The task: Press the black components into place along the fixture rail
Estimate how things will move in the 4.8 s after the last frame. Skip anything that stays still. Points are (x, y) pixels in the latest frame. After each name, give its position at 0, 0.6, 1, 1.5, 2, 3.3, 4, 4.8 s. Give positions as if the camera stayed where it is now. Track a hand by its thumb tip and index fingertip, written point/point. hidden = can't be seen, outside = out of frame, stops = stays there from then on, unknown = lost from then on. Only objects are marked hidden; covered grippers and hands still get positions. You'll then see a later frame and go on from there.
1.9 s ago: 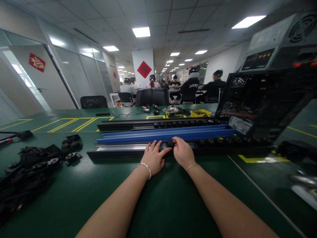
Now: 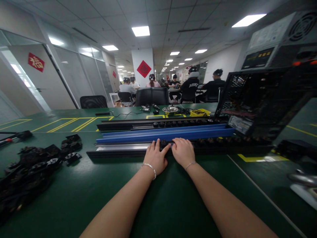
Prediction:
small black plastic component: (163, 143) (162, 143) (161, 144) (160, 143) (159, 144) (152, 144) (151, 143) (148, 143)
left hand: (165, 160)/(169, 145) (165, 159)/(167, 144) (165, 158)/(166, 144) (164, 157)/(165, 144) (169, 155)/(165, 143) (162, 149)/(158, 146) (164, 149)/(157, 143) (160, 148)/(154, 143)

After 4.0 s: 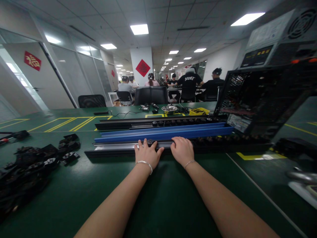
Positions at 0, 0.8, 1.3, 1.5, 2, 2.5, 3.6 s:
small black plastic component: (150, 142) (147, 142) (146, 142) (145, 142) (143, 142) hidden (134, 143)
left hand: (163, 148)/(156, 142) (159, 147)/(153, 142) (157, 147)/(151, 142) (157, 147)/(151, 142) (155, 147)/(149, 141) unknown

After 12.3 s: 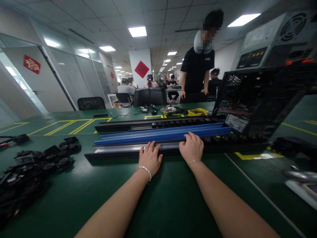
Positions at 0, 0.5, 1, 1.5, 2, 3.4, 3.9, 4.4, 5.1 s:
small black plastic component: hidden hidden hidden (180, 144) (179, 143) (171, 143) (170, 143) (167, 143) (161, 144)
left hand: (161, 154)/(160, 146) (161, 156)/(160, 147) (161, 156)/(160, 147) (161, 156)/(160, 147) (159, 157)/(160, 146) (159, 157)/(160, 146) (159, 157)/(159, 145) (162, 161)/(165, 148) (163, 161)/(167, 147)
right hand: (184, 142)/(184, 136) (186, 142)/(187, 134) (183, 142)/(182, 135) (180, 142)/(180, 135) (179, 142)/(183, 135) (178, 146)/(175, 139) (177, 146)/(173, 140) (176, 147)/(170, 142) (172, 148)/(164, 144)

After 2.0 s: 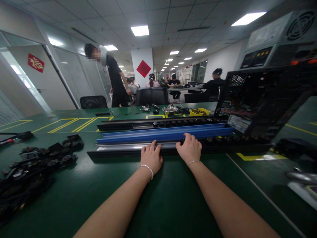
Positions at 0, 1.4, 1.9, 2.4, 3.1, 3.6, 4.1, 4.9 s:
small black plastic component: (181, 143) (173, 142) (171, 142) (169, 143) (163, 143) (160, 144) (159, 144) (155, 144)
left hand: (161, 156)/(161, 146) (161, 157)/(161, 146) (160, 157)/(161, 144) (163, 160)/(167, 147) (164, 160)/(168, 146) (164, 159)/(166, 146) (163, 156)/(164, 146) (162, 154)/(160, 146)
right hand: (181, 142)/(185, 135) (179, 146)/(176, 139) (178, 146)/(174, 140) (177, 147)/(172, 142) (174, 148)/(166, 143) (172, 149)/(164, 143) (174, 145)/(171, 140) (174, 144)/(171, 140)

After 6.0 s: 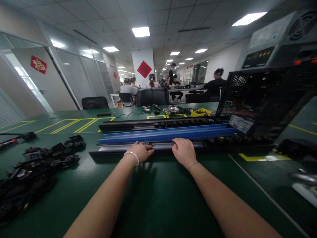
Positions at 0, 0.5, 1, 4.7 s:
small black plastic component: (146, 143) (140, 143) (136, 143) hidden
left hand: (153, 151)/(152, 148) (147, 149)/(145, 149) (143, 148)/(141, 149) (121, 144)/(116, 147)

